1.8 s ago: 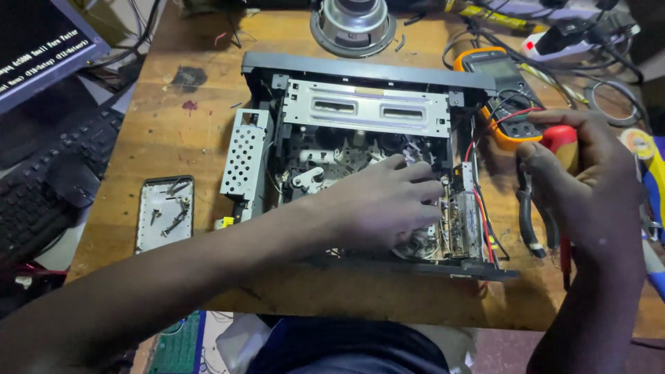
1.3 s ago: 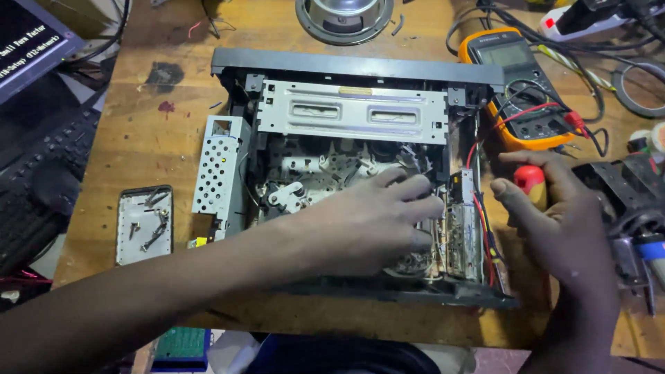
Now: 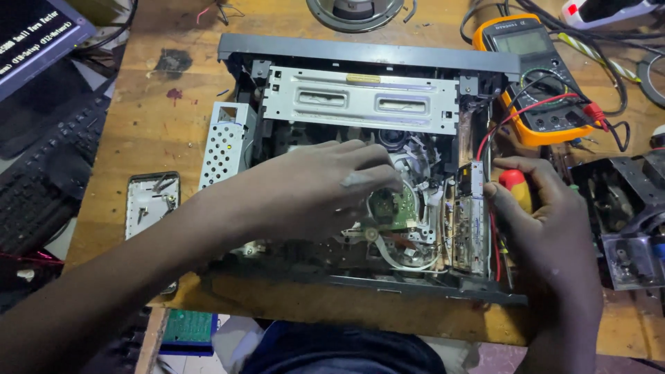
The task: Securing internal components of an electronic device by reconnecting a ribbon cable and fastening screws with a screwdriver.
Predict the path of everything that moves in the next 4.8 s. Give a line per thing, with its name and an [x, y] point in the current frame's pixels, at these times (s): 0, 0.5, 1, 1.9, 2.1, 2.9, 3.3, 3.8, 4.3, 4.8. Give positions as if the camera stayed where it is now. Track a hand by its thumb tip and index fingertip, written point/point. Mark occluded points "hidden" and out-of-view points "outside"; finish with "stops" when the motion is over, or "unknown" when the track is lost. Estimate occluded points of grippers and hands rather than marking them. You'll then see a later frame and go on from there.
red and yellow screwdriver: [516, 197] [522, 221] [528, 246] stops
white ribbon cable: [395, 262] [395, 262] [410, 269] [411, 267] [415, 265] hidden hidden hidden hidden hidden
left hand: [356, 211]/[398, 188] [366, 249]/[404, 180] [418, 249]/[419, 244] [419, 244]/[424, 241] [411, 244]/[424, 248] [410, 244]/[401, 245] [410, 253]/[400, 252] [427, 258]/[417, 254] [414, 266]/[406, 256] [422, 256]/[414, 251]
right hand: [489, 191]/[497, 169] [494, 185]/[490, 190] [513, 188]/[510, 175] [516, 193]/[517, 181] [521, 194]/[521, 182] [523, 196]/[525, 186] [523, 199]/[522, 187] [522, 200]/[521, 188] [525, 201]/[524, 186] [518, 202]/[516, 191]

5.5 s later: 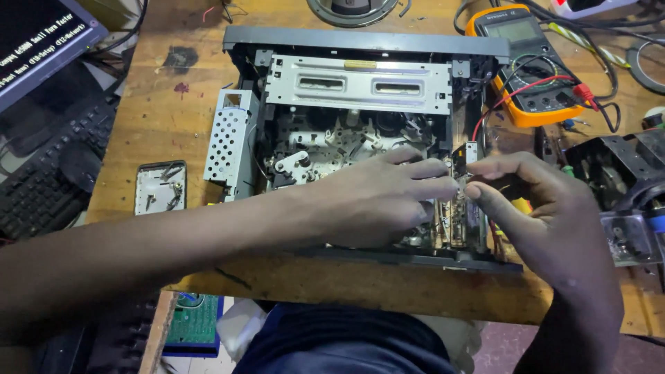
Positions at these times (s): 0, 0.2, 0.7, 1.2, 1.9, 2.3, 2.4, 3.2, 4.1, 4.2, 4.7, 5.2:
left hand: [422, 218]/[404, 213] [410, 221]/[400, 219] [417, 201]/[411, 199] [373, 224]/[406, 166] [396, 205]/[411, 201] [398, 205]/[436, 184] [405, 213]/[418, 200] [407, 223]/[415, 212] [431, 225]/[416, 221] [426, 227]/[408, 227] [411, 234]/[395, 234] [434, 228]/[414, 223]
right hand: [471, 188]/[474, 179] [477, 190]/[482, 177] [434, 218]/[428, 208] [422, 224]/[408, 199] [428, 217]/[425, 209] [434, 219]/[440, 203] [427, 219]/[441, 198] [463, 216]/[468, 199] [496, 212]/[515, 195] [498, 212]/[519, 195] [495, 213]/[511, 187] [499, 212]/[513, 189]

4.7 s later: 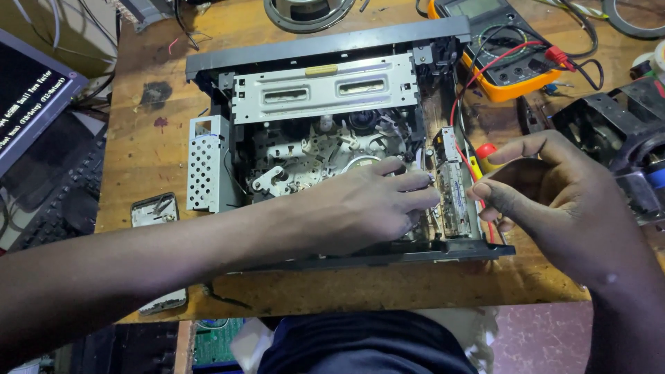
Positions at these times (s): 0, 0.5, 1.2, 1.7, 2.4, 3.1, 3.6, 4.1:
left hand: [397, 227]/[380, 230] [416, 218]/[397, 216] [417, 224]/[409, 224] [405, 227]/[397, 227] [406, 229]/[388, 230] [396, 229]/[388, 228] [407, 228]/[404, 221] [386, 204]/[413, 190]
right hand: [474, 194]/[487, 164] [478, 191]/[489, 166] [476, 193]/[490, 168] [477, 194]/[492, 172] [473, 193]/[489, 174] [470, 195]/[487, 175] [456, 188]/[474, 174] [468, 188]/[484, 164]

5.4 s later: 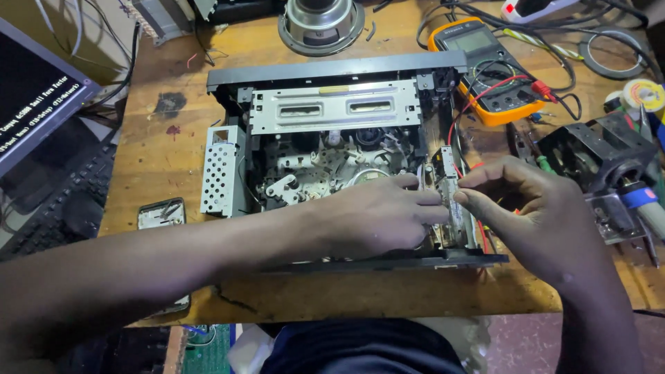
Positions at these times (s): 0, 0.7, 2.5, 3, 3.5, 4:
red and yellow screwdriver: [480, 171] [480, 171] [534, 165] [448, 182] stops
video head drum with green circuit board: [372, 181] hidden [363, 197] [366, 193] stops
left hand: [416, 240]/[402, 238] [389, 237]/[414, 225] [334, 203]/[364, 171] stops
right hand: [461, 196]/[463, 194] [497, 179]/[500, 172] [567, 159]/[619, 130] [474, 191]/[523, 132] [470, 208]/[510, 143] [471, 195]/[515, 137]

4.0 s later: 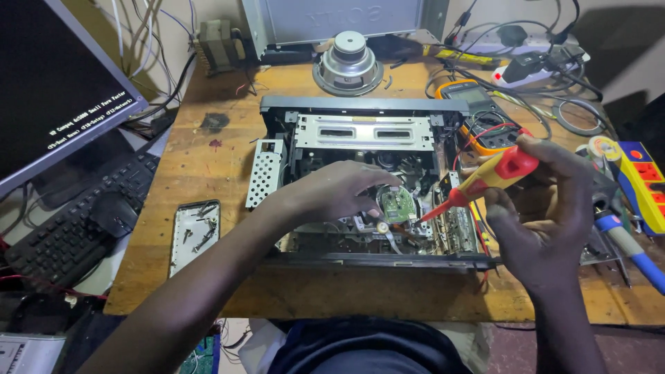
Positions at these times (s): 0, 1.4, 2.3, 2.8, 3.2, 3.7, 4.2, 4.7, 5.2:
red and yellow screwdriver: [480, 183] [478, 181] [535, 184] [541, 164] [540, 167] [532, 167] [517, 186] [467, 213] [471, 210]
left hand: [374, 205]/[400, 182] [455, 221]/[463, 195] [386, 215]/[396, 216] [381, 236]/[376, 226] [371, 239]/[380, 206] [376, 238]/[375, 189] [372, 239]/[377, 195] [384, 242]/[381, 231] [375, 238]/[377, 226]
right hand: [495, 194]/[528, 149] [471, 196]/[505, 155] [532, 178]/[586, 151] [516, 174]/[536, 130] [514, 176]/[535, 129] [508, 177]/[527, 133] [498, 193]/[504, 155] [446, 230]/[441, 197] [454, 224]/[448, 194]

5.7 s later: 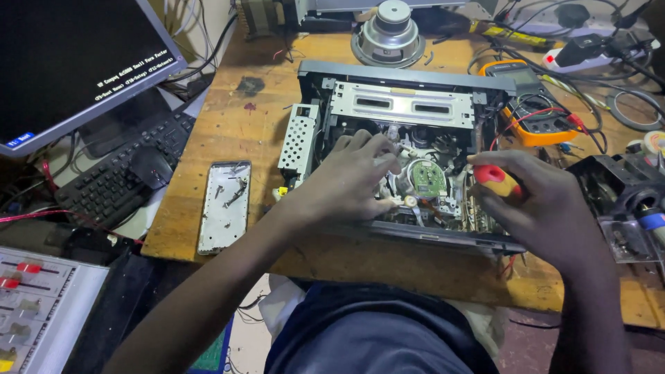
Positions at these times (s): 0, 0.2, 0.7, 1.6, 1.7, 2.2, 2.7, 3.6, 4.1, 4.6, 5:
red and yellow screwdriver: [499, 183] [488, 181] stops
left hand: [397, 208]/[400, 175] [396, 208]/[403, 179] [393, 204]/[404, 176] [394, 203]/[405, 179] [395, 203]/[407, 179] [399, 190]/[431, 154] [404, 190]/[428, 161] [407, 192]/[442, 155] [396, 208]/[401, 201] [380, 203]/[402, 194] [391, 205]/[401, 202]
right hand: [477, 197]/[473, 166] [471, 195]/[465, 163] [467, 191]/[462, 164] [461, 191]/[458, 169] [460, 190]/[458, 168] [459, 189]/[459, 166] [464, 188]/[462, 164] stops

